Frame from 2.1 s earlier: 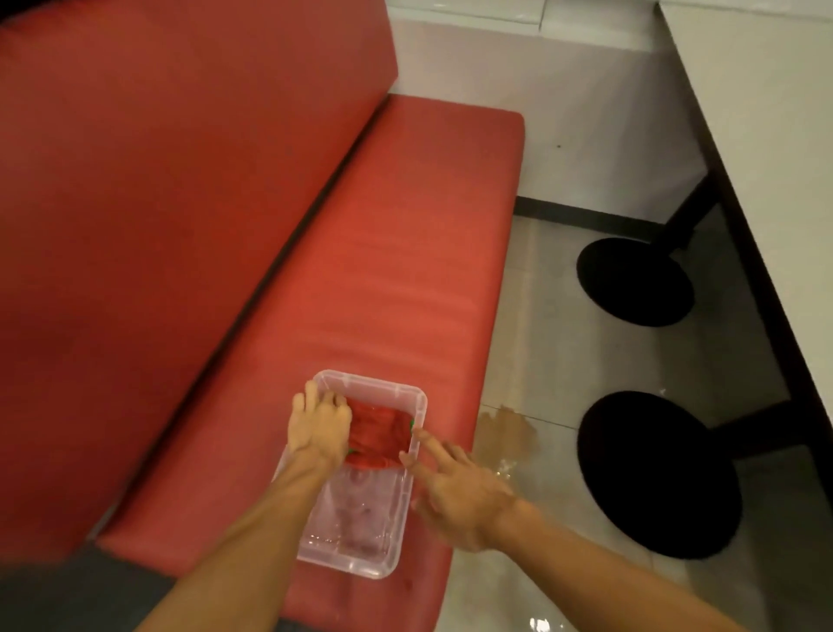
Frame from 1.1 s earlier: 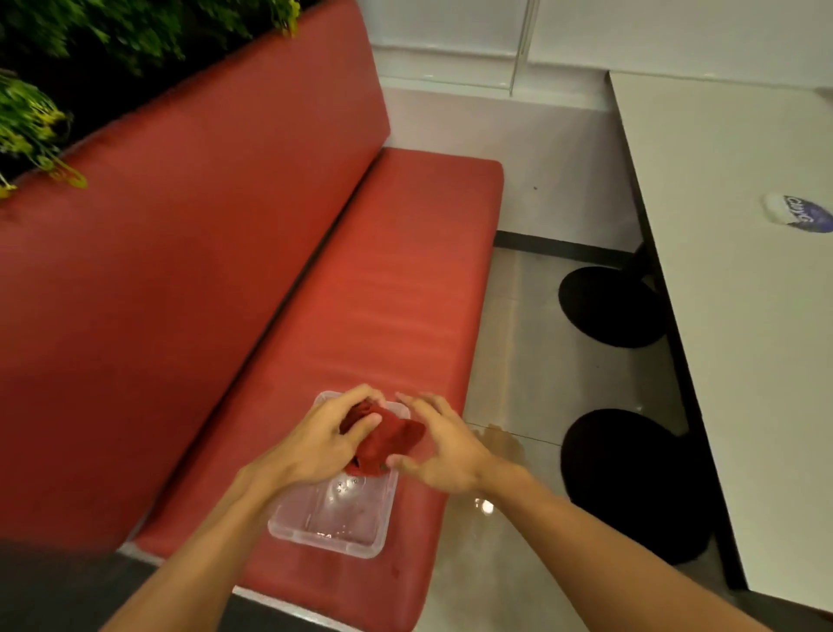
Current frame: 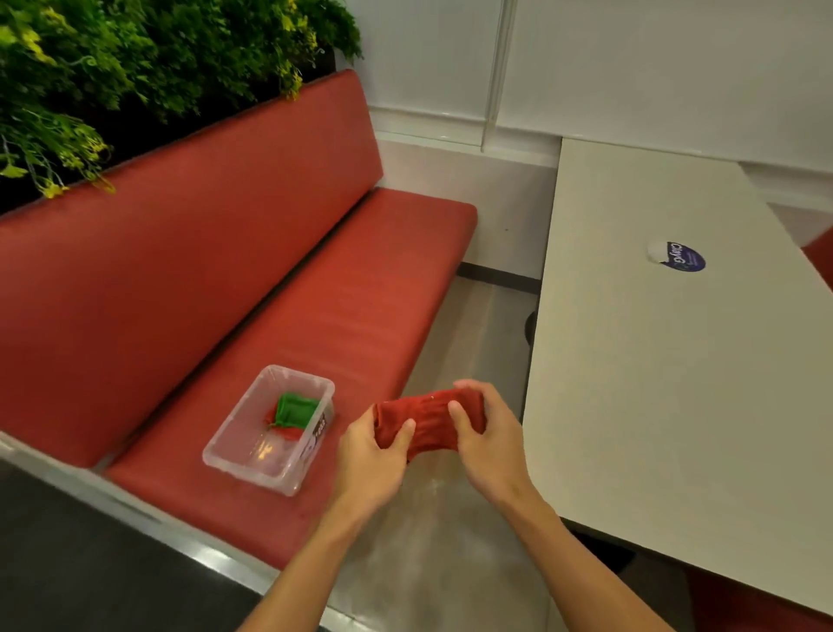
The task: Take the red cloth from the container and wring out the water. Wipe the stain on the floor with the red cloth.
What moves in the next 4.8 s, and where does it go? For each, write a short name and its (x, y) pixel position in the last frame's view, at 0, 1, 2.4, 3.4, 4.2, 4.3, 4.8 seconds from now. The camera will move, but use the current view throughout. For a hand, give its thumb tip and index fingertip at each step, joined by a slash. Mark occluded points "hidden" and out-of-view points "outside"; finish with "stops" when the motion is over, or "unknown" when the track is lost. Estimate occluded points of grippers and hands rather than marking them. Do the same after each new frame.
red cloth: (429, 420) (427, 498) (448, 437) (441, 436) (419, 442) (415, 440) (411, 452)
left hand: (409, 420)/(409, 414) (414, 511)/(417, 484) (398, 459)/(392, 445) stops
right hand: (454, 402)/(453, 386) (416, 499)/(422, 488) (443, 440)/(452, 424) (435, 439)/(440, 422) (425, 443)/(417, 428) (418, 442)/(415, 424) (417, 453)/(407, 441)

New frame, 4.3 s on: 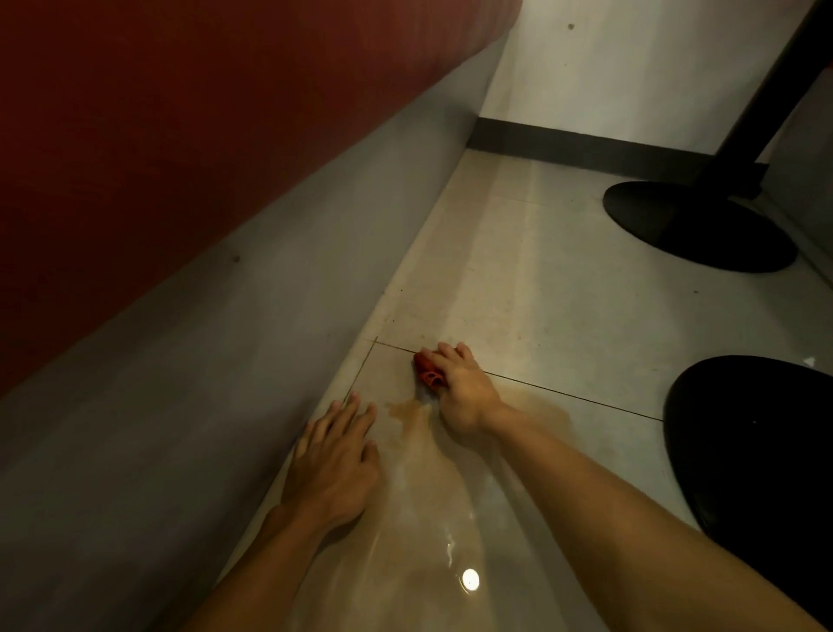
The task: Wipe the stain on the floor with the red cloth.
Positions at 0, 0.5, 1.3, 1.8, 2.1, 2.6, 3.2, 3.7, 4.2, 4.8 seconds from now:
red cloth: (432, 371) (427, 401) (496, 349) (446, 382) (458, 391) (583, 447) (531, 407) (399, 409) (395, 396) (433, 443)
left hand: (371, 431)/(371, 392) (371, 433)/(369, 391) (371, 432)/(369, 390) (371, 433)/(369, 391) (371, 432)/(368, 392) (369, 435)/(369, 393) (372, 436)/(371, 395) (372, 435)/(369, 393) (369, 437)/(365, 393) (422, 467)/(444, 413)
right hand: (437, 386)/(427, 342) (438, 412)/(408, 381) (504, 357)/(479, 331) (439, 415)/(435, 360) (474, 416)/(451, 367) (599, 476)/(582, 419) (503, 414)/(531, 373) (408, 437)/(397, 380) (396, 423)/(393, 372) (516, 461)/(492, 428)

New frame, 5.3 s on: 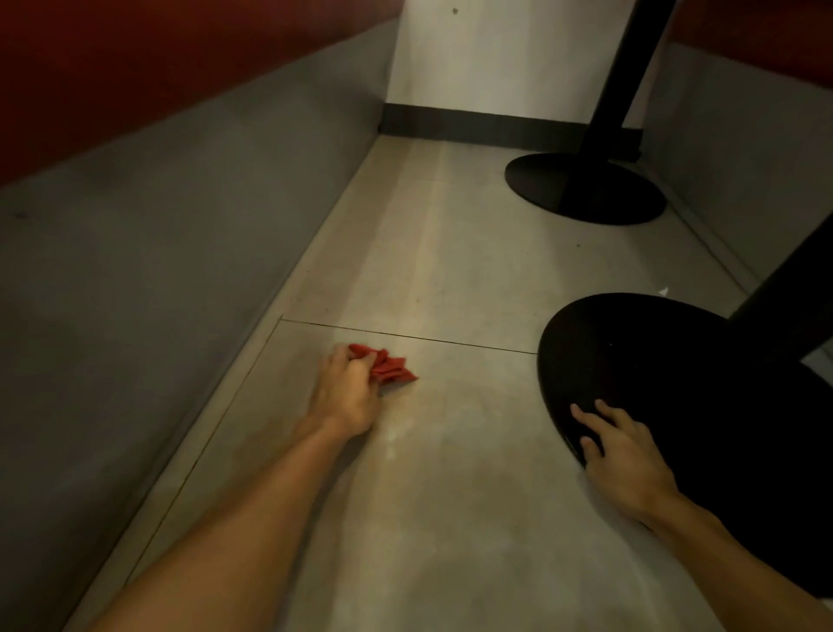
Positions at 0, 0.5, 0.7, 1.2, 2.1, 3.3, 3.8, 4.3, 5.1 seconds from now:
red cloth: (383, 366) (398, 361) (486, 374) (523, 380) (448, 391) (523, 405) (508, 395) (540, 455) (538, 448)
left hand: (375, 377)/(378, 349) (393, 366)/(399, 348) (471, 385)/(477, 350) (508, 387)/(523, 358) (425, 393)/(445, 370) (526, 414)/(509, 390) (500, 406)/(496, 376) (513, 457)/(540, 424) (530, 448)/(549, 441)
right hand: (585, 434)/(579, 400) (584, 437)/(576, 399) (585, 436)/(576, 398) (583, 438)/(573, 399) (585, 438)/(578, 399) (583, 438)/(574, 399) (582, 440)/(573, 399) (583, 439)/(576, 400) (555, 429)/(540, 419)

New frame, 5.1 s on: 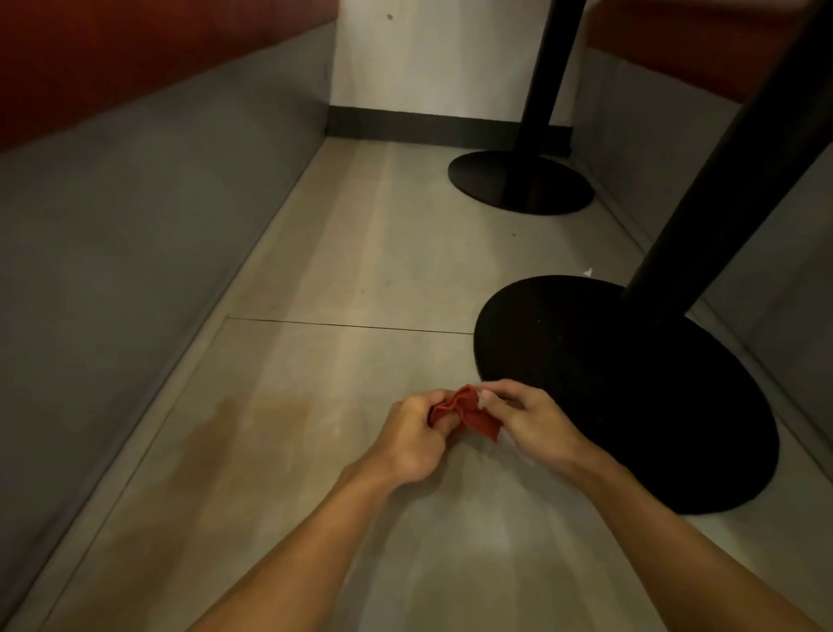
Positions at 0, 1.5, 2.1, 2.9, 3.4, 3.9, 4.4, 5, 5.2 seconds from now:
red cloth: (465, 410) (245, 372) (258, 370) (202, 437) (422, 388) (369, 384) (244, 425) (195, 436) (207, 444)
left hand: (458, 412)/(474, 404) (155, 461)/(154, 433) (149, 474)/(150, 431) (144, 480)/(149, 432) (136, 492)/(155, 442) (153, 487)/(156, 442) (150, 479)/(153, 436) stops
right hand: (478, 392)/(466, 385) (229, 399)/(242, 351) (250, 388)/(255, 350) (220, 447)/(199, 418) (427, 404)/(424, 374) (353, 411)/(372, 367) (246, 447)/(249, 400) (197, 488)/(191, 415) (223, 462)/(206, 424)

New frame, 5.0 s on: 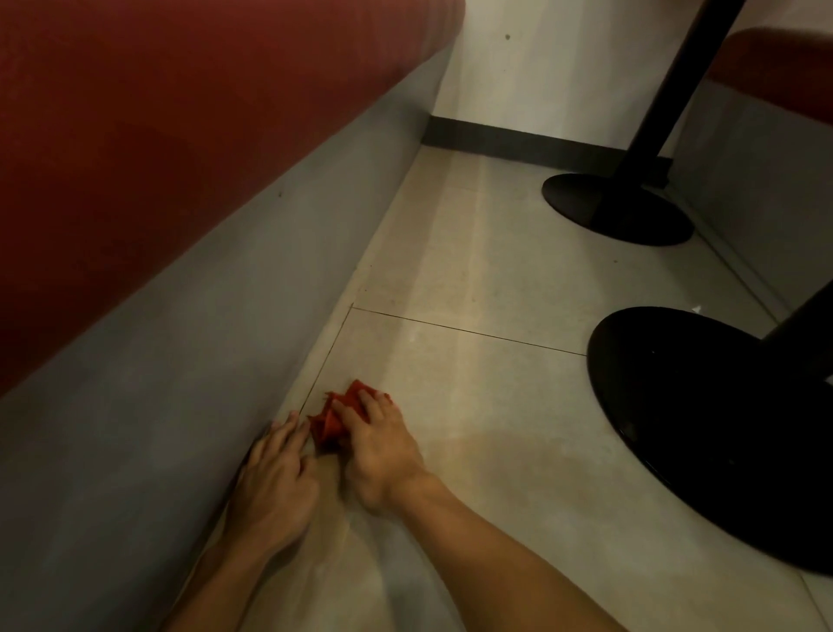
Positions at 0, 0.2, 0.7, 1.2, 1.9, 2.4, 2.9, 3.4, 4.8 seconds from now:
red cloth: (342, 414) (354, 424) (567, 420) (573, 418) (416, 429) (569, 418) (576, 439) (372, 439) (359, 476)
left hand: (307, 445)/(305, 410) (305, 448)/(307, 409) (302, 455)/(305, 417) (336, 423)/(332, 395) (328, 426)/(332, 396) (328, 426)/(334, 398) (331, 427)/(334, 396) (315, 467)/(307, 424) (269, 528)/(249, 476)
right hand: (343, 463)/(339, 395) (369, 443)/(352, 404) (569, 436)/(562, 406) (571, 428)/(579, 404) (425, 451)/(415, 423) (587, 451)/(570, 405) (553, 458)/(577, 420) (376, 479)/(362, 423) (370, 496)/(349, 464)

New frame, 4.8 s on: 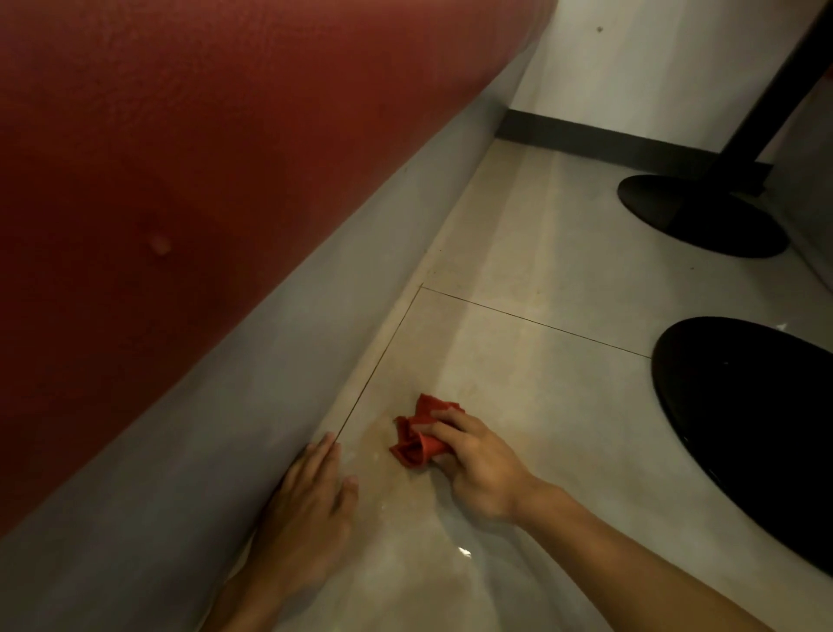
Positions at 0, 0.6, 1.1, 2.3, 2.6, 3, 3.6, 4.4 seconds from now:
red cloth: (424, 433) (475, 380) (405, 399) (547, 428) (562, 414) (405, 420) (456, 473) (576, 490)
left hand: (350, 461)/(334, 416) (352, 460)/(336, 418) (348, 460)/(337, 419) (344, 467)/(340, 421) (350, 469)/(342, 424) (350, 468)/(340, 424) (433, 436)/(459, 437) (528, 365)/(522, 407)
right hand: (434, 452)/(416, 421) (470, 408)/(478, 366) (415, 424)/(407, 378) (563, 454)/(543, 418) (554, 442)/(564, 398) (405, 449)/(407, 398) (484, 464)/(472, 435) (621, 509)/(542, 464)

